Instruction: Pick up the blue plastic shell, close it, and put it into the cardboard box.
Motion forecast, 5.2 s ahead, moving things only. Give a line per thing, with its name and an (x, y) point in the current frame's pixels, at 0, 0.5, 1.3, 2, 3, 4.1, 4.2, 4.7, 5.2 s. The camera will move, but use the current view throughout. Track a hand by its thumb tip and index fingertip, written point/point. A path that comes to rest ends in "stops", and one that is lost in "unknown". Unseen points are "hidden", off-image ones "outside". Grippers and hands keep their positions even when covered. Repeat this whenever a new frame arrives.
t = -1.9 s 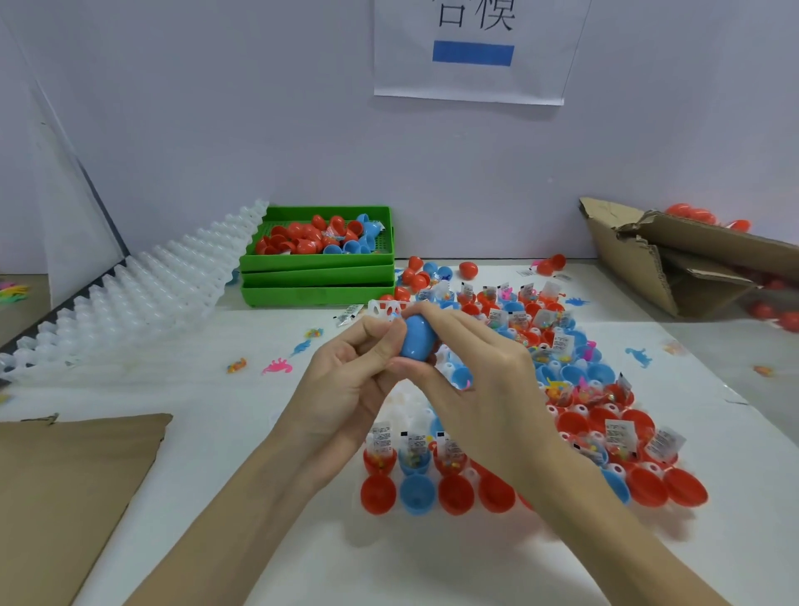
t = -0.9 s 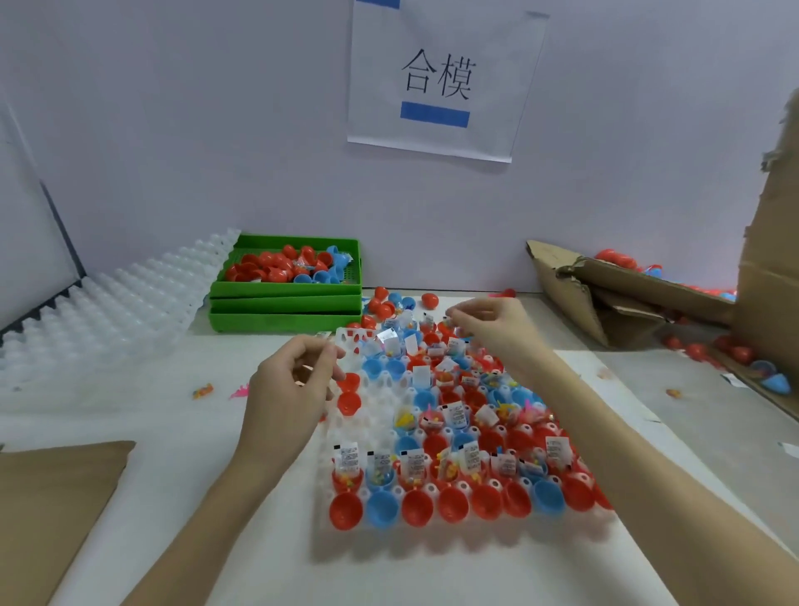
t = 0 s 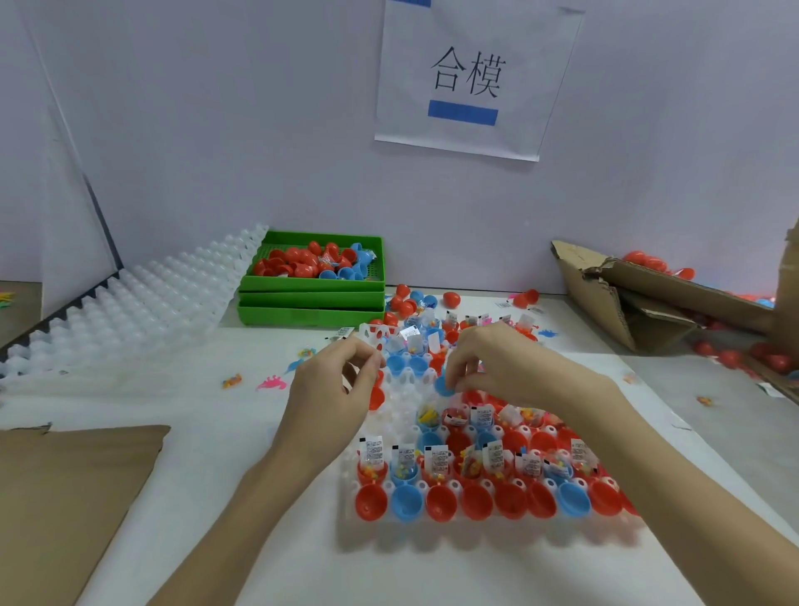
blue plastic egg shell: (447, 381) (387, 396) (415, 357) (415, 351) (401, 353) (408, 353) (409, 356) (420, 358) (419, 362)
left hand: (376, 358)/(382, 367) (383, 352)/(398, 353) (405, 359)/(398, 330) (412, 369)/(405, 329) (404, 367)/(402, 323) (419, 366)/(420, 336) (418, 367)/(419, 336) (402, 348)/(413, 340) (397, 347)/(415, 356)
right hand: (454, 384)/(445, 386) (401, 402)/(386, 399) (426, 352)/(418, 342) (432, 351)/(423, 331) (416, 358)/(407, 341) (416, 365)/(382, 352) (412, 367)/(382, 354) (403, 374)/(419, 325) (408, 370)/(410, 336)

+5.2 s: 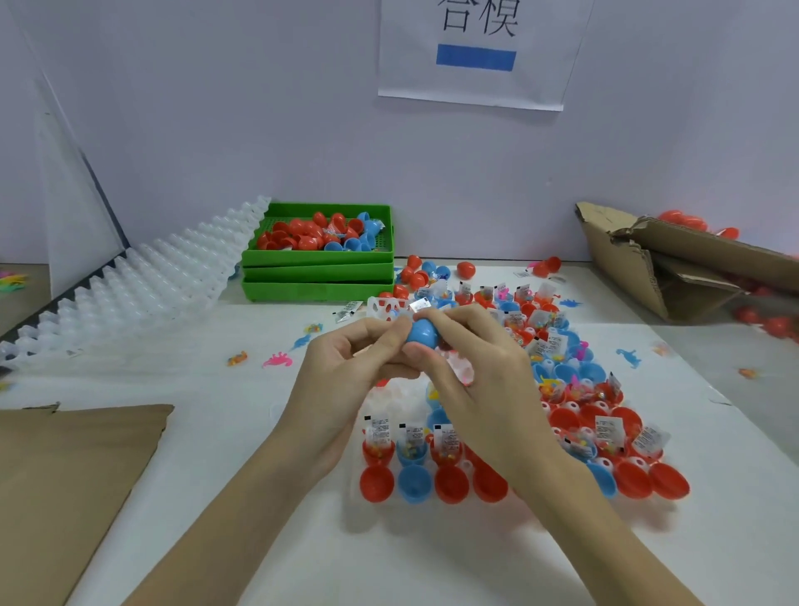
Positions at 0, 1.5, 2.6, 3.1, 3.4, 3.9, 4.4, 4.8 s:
blue plastic egg shell: (437, 410) (439, 401) (413, 334) (411, 335) (405, 333) (400, 331) (402, 322) (397, 322)
left hand: (401, 319)/(422, 329) (449, 386)/(426, 415) (417, 344)/(410, 314) (400, 345)/(407, 332) (389, 335)/(400, 327) (389, 326)/(395, 310) (406, 337)/(400, 292) (401, 341)/(390, 300)
right hand: (413, 345)/(416, 308) (478, 301)/(509, 349) (419, 357)/(410, 323) (420, 350)/(412, 314) (428, 344)/(408, 311) (416, 339)/(400, 307) (424, 331)/(411, 304) (422, 330)/(409, 303)

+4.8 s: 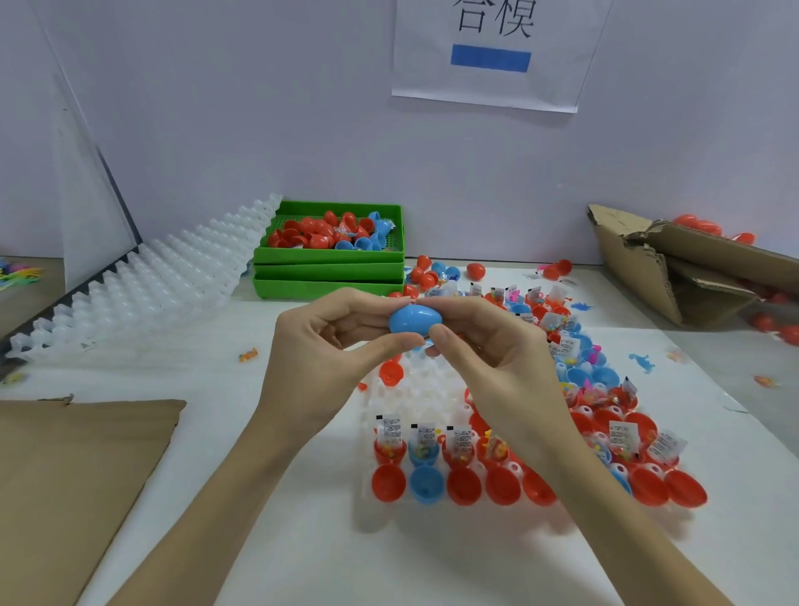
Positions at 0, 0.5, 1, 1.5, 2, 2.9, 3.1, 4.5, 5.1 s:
blue plastic egg shell: (415, 321) (418, 330) (440, 319) (426, 326) (427, 321) (427, 330) (432, 327) hidden hidden
left hand: (415, 341)/(405, 299) (419, 342)/(409, 311) (425, 343)/(428, 300) (438, 346)/(434, 282) (441, 337)/(437, 291) (408, 321)/(422, 326) (414, 321)/(424, 329) (458, 367)/(462, 380) (485, 396)/(474, 429)
right hand: (437, 330)/(424, 302) (405, 350)/(412, 307) (435, 328)/(425, 296) (441, 342)/(404, 299) (443, 327)/(399, 301) (416, 344)/(426, 299) (420, 340)/(429, 301) (525, 302)/(504, 305) (489, 331)/(475, 337)

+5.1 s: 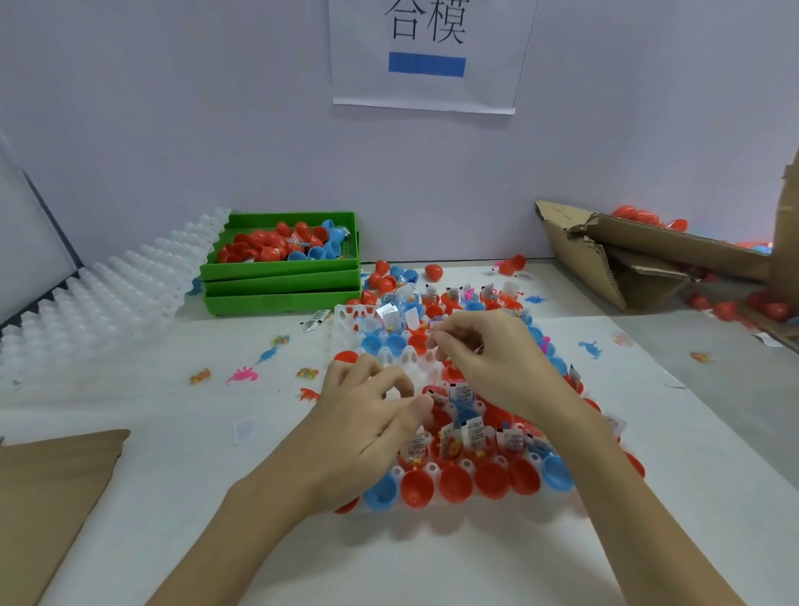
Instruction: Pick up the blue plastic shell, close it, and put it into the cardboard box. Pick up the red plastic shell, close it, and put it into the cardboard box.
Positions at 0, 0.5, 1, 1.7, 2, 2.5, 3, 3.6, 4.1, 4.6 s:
red plastic egg shell: (436, 407) (410, 385) (385, 337) (372, 332) (373, 333) (366, 325) (362, 321) (365, 324) (367, 329) (373, 335)
left hand: (428, 398)/(429, 430) (432, 414)/(410, 394) (378, 347)/(369, 324) (367, 328)/(368, 306) (363, 337)/(365, 329) (364, 339)/(357, 304) (364, 333)/(357, 298) (378, 344)/(374, 295) (374, 346)/(373, 296) (364, 325)/(384, 322)
right hand: (437, 332)/(425, 339) (460, 334)/(427, 334) (411, 329)/(402, 319) (398, 336)/(378, 296) (379, 337)/(377, 304) (381, 330)/(374, 305) (383, 327)/(374, 309) (377, 325)/(334, 331) (378, 332)/(335, 336) (362, 353)/(378, 304)

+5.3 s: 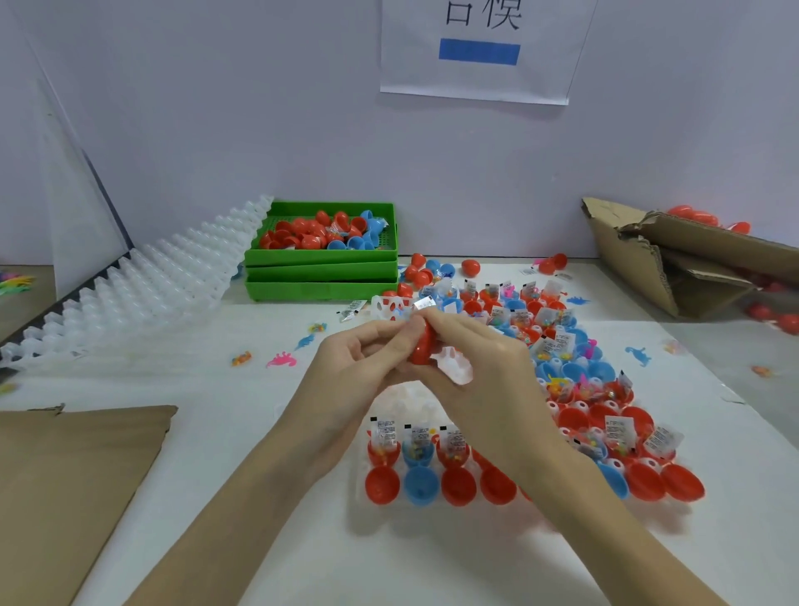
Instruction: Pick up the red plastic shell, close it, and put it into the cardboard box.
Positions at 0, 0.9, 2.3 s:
left hand: (417, 322)/(433, 327) (410, 328)/(432, 333) (407, 334)/(408, 324)
right hand: (406, 362)/(410, 317) (416, 354)/(426, 332) (425, 351)/(421, 295)

